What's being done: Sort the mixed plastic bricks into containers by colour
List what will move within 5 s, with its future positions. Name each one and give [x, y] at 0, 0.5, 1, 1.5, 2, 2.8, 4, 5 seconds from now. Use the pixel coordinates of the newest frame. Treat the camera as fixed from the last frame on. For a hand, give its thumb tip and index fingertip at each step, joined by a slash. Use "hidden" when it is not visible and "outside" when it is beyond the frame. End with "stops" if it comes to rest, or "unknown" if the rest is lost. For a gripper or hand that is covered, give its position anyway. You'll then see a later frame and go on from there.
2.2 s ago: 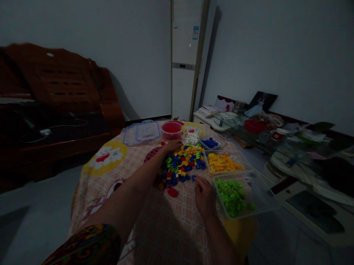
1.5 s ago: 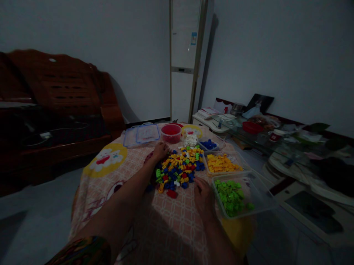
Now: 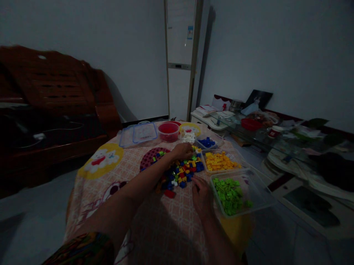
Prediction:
white plastic brick: hidden hidden hidden [193, 149] [188, 149] [186, 149] [188, 139] hidden
left hand: [192, 154]/[194, 153] [195, 155]/[196, 156] [198, 157]/[200, 158] [195, 152]/[196, 151] [190, 150]/[188, 152] [188, 149]/[186, 152] [185, 141]/[187, 141] [178, 141]/[178, 135]

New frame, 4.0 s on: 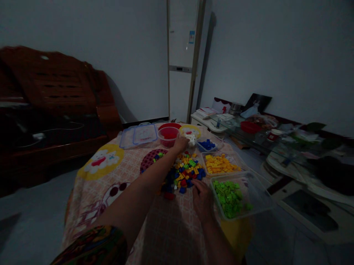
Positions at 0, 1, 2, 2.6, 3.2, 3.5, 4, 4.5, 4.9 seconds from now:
left hand: [186, 143]/[188, 143] [179, 143]/[178, 137] [182, 169]/[184, 165] [196, 173]/[196, 171] [209, 165]/[210, 161] [201, 165]/[206, 155] [196, 172]/[198, 167] stops
right hand: [196, 188]/[190, 181] [196, 188]/[190, 181] [197, 189]/[191, 182] [201, 211]/[195, 198] [208, 227]/[200, 214] [208, 226]/[200, 214] [192, 211]/[191, 197] stops

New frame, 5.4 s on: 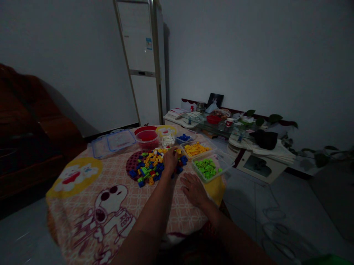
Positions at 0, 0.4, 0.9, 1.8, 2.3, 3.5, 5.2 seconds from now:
yellow plastic brick: [176, 150] [187, 147] hidden hidden hidden hidden hidden
yellow plastic brick: hidden hidden [167, 150] [174, 149] [182, 148] hidden hidden
left hand: [177, 153]/[177, 148] [187, 151]/[187, 144] [167, 153]/[169, 150] [174, 151]/[175, 147] [178, 151]/[180, 144] [156, 153]/[156, 152] [161, 158]/[159, 154]

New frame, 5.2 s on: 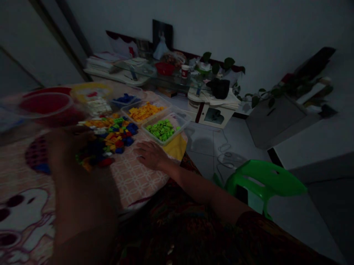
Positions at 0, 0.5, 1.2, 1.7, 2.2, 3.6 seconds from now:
yellow plastic brick: hidden [69, 135] [79, 125] [125, 114] hidden hidden
left hand: [90, 135]/[86, 130] [71, 137]/[75, 133] [83, 127]/[83, 124] [127, 121]/[124, 110] [62, 140]/[63, 134] [60, 141]/[60, 135]

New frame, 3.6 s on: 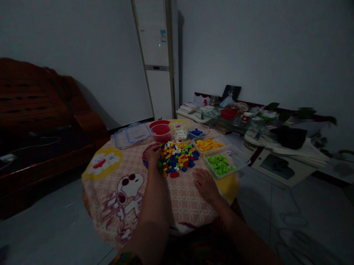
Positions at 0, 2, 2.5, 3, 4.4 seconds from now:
yellow plastic brick: hidden hidden [161, 144] [167, 142] [199, 145]
left hand: [160, 150]/[161, 146] [161, 144]/[161, 145] [159, 140]/[161, 140] [167, 143]/[166, 138] [197, 149]/[198, 143]

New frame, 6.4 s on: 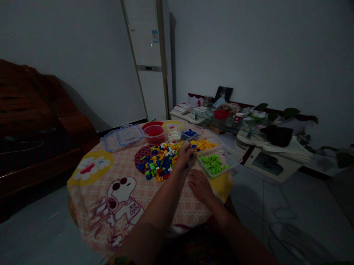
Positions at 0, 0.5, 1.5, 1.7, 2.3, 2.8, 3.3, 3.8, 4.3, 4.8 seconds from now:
blue plastic brick: hidden hidden [191, 155] [191, 153] [198, 151] [197, 149] [193, 132] hidden hidden hidden
blue plastic brick: hidden hidden hidden hidden hidden hidden hidden hidden [196, 149] [189, 131]
left hand: [192, 151]/[192, 144] [185, 151]/[188, 145] [189, 159]/[190, 155] [191, 152]/[192, 148] [197, 152]/[198, 149] [197, 151]/[198, 150] [193, 135]/[194, 131] [196, 150]/[197, 149] [196, 149]/[196, 148] [189, 132]/[189, 128]

